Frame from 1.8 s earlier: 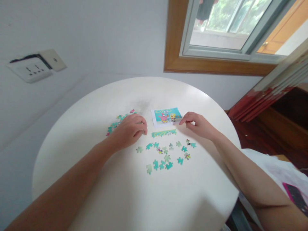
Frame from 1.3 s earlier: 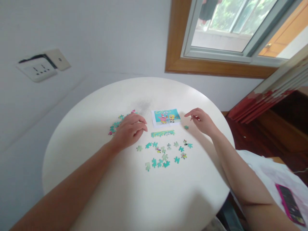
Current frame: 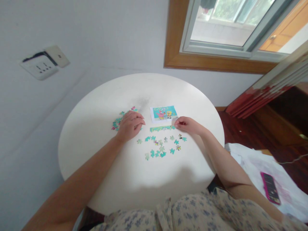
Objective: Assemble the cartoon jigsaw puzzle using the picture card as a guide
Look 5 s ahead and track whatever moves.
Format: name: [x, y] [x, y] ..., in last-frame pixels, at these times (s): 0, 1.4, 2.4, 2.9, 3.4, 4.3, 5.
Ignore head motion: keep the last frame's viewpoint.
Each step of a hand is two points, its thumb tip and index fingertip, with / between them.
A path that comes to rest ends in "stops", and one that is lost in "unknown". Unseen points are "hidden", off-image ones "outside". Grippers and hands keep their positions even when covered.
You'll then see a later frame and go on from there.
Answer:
left hand: [140, 122]/[144, 125] [165, 140]/[170, 133] [143, 122]/[149, 120] [145, 127]/[148, 128] [147, 128]/[147, 130] [145, 127]/[146, 128] [134, 138]/[141, 139]
right hand: [176, 126]/[177, 128] [174, 128]/[173, 126] [174, 132]/[169, 129] [181, 123]/[177, 121] [184, 120]/[180, 120] [180, 128]/[173, 126] [180, 125]/[176, 124]

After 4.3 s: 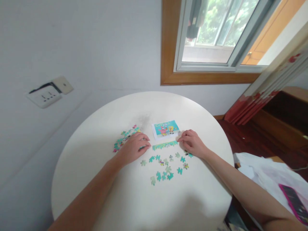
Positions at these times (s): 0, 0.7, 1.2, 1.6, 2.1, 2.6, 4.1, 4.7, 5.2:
left hand: [149, 145]/[150, 147] [139, 159]/[146, 160] [138, 155]/[144, 153] [136, 164]/[140, 160] [140, 164]/[142, 162] [143, 160]/[145, 161] [150, 160]/[156, 157] stops
right hand: [185, 143]/[178, 142] [185, 140]/[181, 139] [190, 136]/[185, 134] [190, 153]/[185, 148] [190, 152]/[186, 151] [188, 148]/[188, 151] [190, 151]/[189, 150] [191, 144]/[189, 145] [176, 166]/[172, 165]

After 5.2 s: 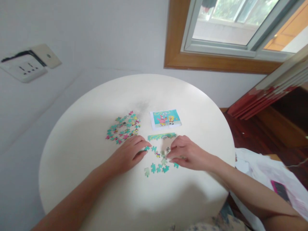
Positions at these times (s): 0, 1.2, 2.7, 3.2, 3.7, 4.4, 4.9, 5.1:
teal puzzle piece: [159, 168] [158, 167] [175, 133] stops
right hand: [172, 162]/[168, 160] [159, 171]/[156, 165] [177, 130]/[175, 131] [178, 131]/[175, 129] [180, 136]/[177, 133] [181, 135]/[177, 133] [181, 135]/[177, 134] [184, 132]/[178, 131]

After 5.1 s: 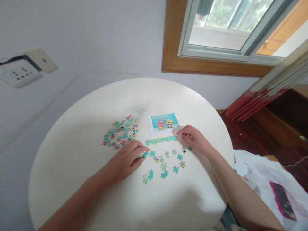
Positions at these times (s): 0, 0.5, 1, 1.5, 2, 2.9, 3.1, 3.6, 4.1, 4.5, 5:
teal corner puzzle piece: [191, 148] [191, 147] [184, 137] [179, 137] [178, 137] [177, 137] [177, 138] [177, 138] [177, 137] stops
right hand: [182, 135]/[177, 135] [195, 149]/[189, 148] [187, 138]/[182, 136] [180, 135]/[179, 136] [182, 136]/[179, 136] [185, 137]/[178, 136] [185, 137]/[179, 136] [187, 138]/[181, 138] [187, 137]/[180, 137] stops

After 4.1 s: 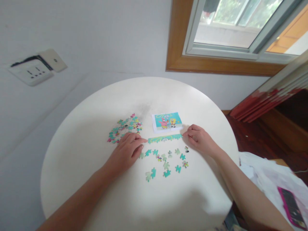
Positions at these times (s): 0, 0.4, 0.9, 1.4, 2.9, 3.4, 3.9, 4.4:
left hand: [142, 146]/[146, 143] [142, 145]/[147, 142] [141, 145]/[147, 140] [142, 145]/[147, 142] [140, 155]/[145, 150] [144, 156]/[148, 151] stops
right hand: [190, 137]/[183, 137] [189, 137]/[182, 136] [189, 137]/[182, 135] [189, 137]/[182, 136] [186, 142]/[178, 141] [184, 143]/[178, 143] [180, 153]/[177, 155] [185, 146]/[185, 150]

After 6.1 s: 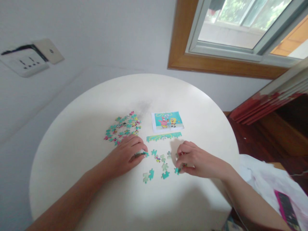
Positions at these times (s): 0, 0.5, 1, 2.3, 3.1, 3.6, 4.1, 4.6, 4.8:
teal puzzle piece: [177, 171] [176, 171] [184, 136] hidden hidden hidden hidden hidden hidden
teal puzzle piece: [146, 154] [146, 154] [146, 154] [146, 145] stops
left hand: [143, 154]/[146, 153] [143, 154]/[146, 153] [143, 154]/[147, 152] [143, 144]/[143, 147] [143, 143]/[142, 146] [144, 146]/[143, 146] [144, 146]/[143, 146] [145, 145]/[144, 146] [143, 142]/[142, 143]
right hand: [181, 172]/[179, 171] [179, 173]/[180, 175] [188, 135]/[187, 137] [161, 149]/[156, 150] [156, 151]/[154, 151] [155, 150]/[151, 147] [155, 152]/[151, 148] [156, 152]/[151, 146] [156, 151]/[151, 144]

